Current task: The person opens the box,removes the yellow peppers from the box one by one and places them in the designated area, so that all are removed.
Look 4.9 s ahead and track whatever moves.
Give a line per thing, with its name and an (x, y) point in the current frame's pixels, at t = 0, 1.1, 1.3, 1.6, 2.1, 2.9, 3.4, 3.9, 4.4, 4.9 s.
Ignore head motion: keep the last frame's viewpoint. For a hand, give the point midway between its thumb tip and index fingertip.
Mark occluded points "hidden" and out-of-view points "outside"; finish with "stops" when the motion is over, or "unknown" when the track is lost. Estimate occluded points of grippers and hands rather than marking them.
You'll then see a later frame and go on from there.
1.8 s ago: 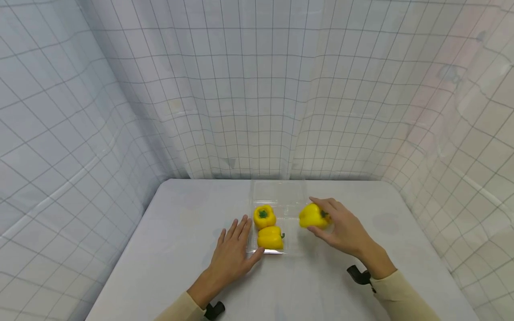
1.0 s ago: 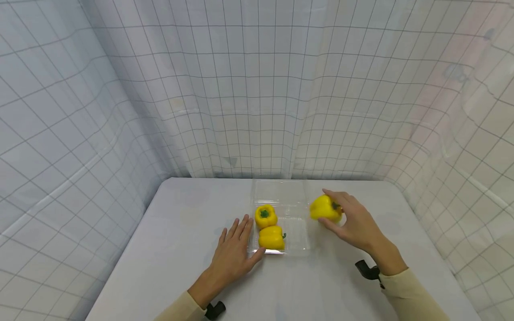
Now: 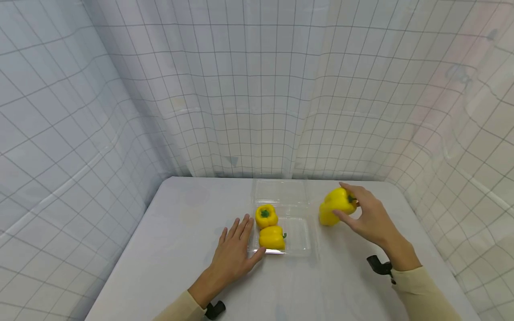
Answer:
yellow bell pepper: (340, 202) (353, 200) (355, 199) (358, 200) (359, 204) (356, 212) (354, 212) stops
right hand: (330, 199) (342, 198) (343, 198) (348, 198) (349, 202) (343, 208) stops

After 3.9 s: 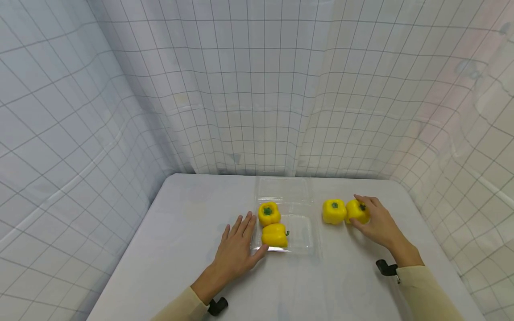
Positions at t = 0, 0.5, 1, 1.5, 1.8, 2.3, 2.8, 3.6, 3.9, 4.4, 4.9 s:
right hand: (343, 209) (344, 209) (346, 207) (341, 206) (338, 206) (326, 207) (312, 211) (294, 217) (289, 220) (282, 224) (278, 227)

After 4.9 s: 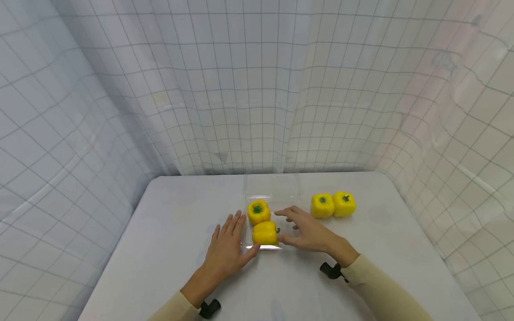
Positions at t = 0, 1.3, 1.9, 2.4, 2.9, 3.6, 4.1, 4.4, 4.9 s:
yellow bell pepper: (265, 234) (265, 234) (265, 234) (266, 234) (266, 235) (269, 235) (275, 234) (279, 233) (285, 231)
right hand: (268, 226) (260, 232) (260, 233) (260, 233) (261, 233) (263, 234) (267, 233) (271, 233) (275, 230)

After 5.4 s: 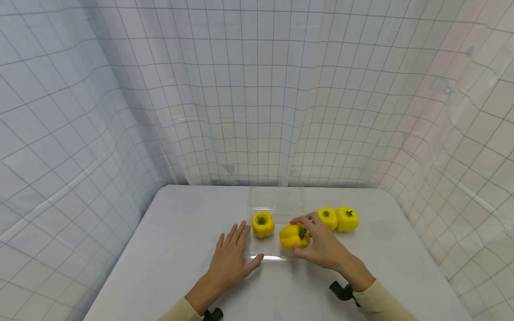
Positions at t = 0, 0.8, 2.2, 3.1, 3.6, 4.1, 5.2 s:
yellow bell pepper: (295, 237) (306, 232) (321, 228) (328, 229) (330, 232) (331, 236) (329, 241)
right hand: (283, 236) (295, 231) (310, 227) (316, 227) (318, 231) (319, 235) (315, 242)

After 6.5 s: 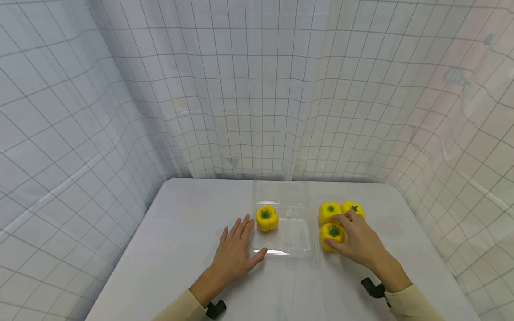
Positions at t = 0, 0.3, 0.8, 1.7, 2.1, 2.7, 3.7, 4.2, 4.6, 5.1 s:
right hand: (319, 232) (319, 229) (313, 224) (289, 219) (282, 217) (274, 215) (262, 215) (257, 216) stops

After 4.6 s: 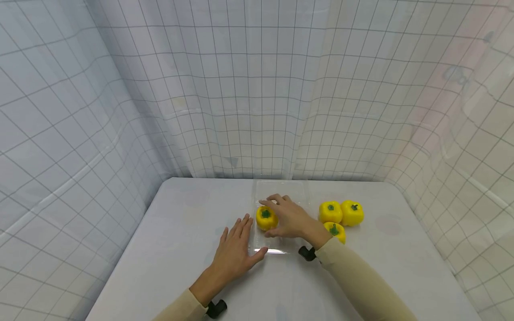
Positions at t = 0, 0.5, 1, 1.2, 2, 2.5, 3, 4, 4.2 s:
yellow bell pepper: (267, 218) (267, 218) (267, 219) (267, 219) (270, 217) (273, 217) (279, 218) (291, 218) (294, 217)
right hand: (254, 218) (256, 218) (256, 218) (256, 218) (259, 216) (262, 217) (268, 218) (281, 218) (284, 217)

